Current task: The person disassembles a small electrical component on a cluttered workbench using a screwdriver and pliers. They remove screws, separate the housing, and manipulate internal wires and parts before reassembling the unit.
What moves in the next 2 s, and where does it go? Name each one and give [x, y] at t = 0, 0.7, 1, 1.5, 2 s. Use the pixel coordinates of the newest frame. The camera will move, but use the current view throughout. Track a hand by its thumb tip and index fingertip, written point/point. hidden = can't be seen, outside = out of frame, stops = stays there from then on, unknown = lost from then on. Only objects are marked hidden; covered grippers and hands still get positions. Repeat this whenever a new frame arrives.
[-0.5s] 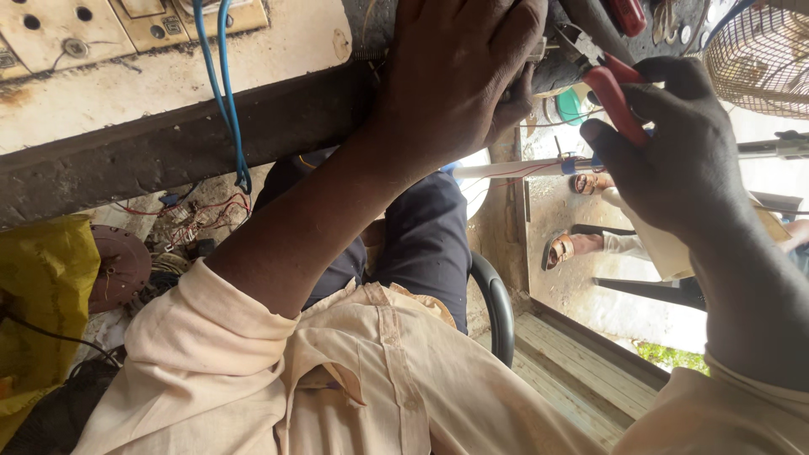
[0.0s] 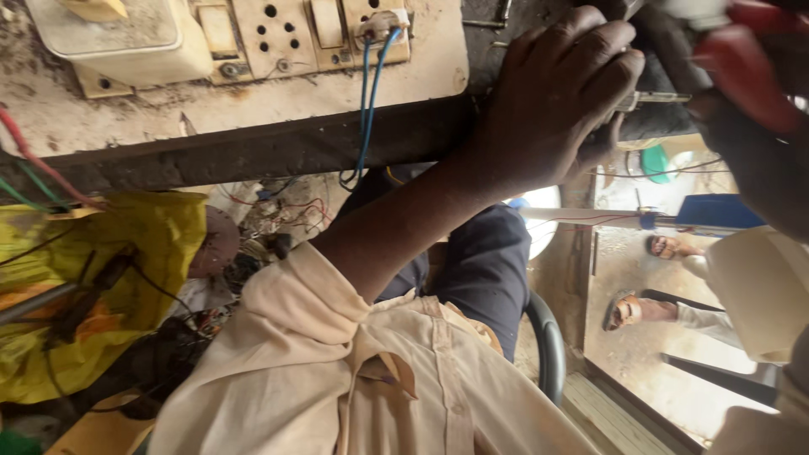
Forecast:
red-handled cutting pliers: [733, 51] outside outside [770, 114] outside
small metal motor with shaft: [613, 91] [618, 97] [621, 101] [626, 106] [648, 105]
left hand: [615, 120]/[636, 56] [620, 119]/[627, 100] [611, 134]/[633, 85] [632, 129]/[659, 64] [660, 125]/[686, 59]
right hand: [703, 98]/[701, 66] [521, 12]/outside [573, 5]/outside [733, 148]/[745, 140] [778, 59]/outside

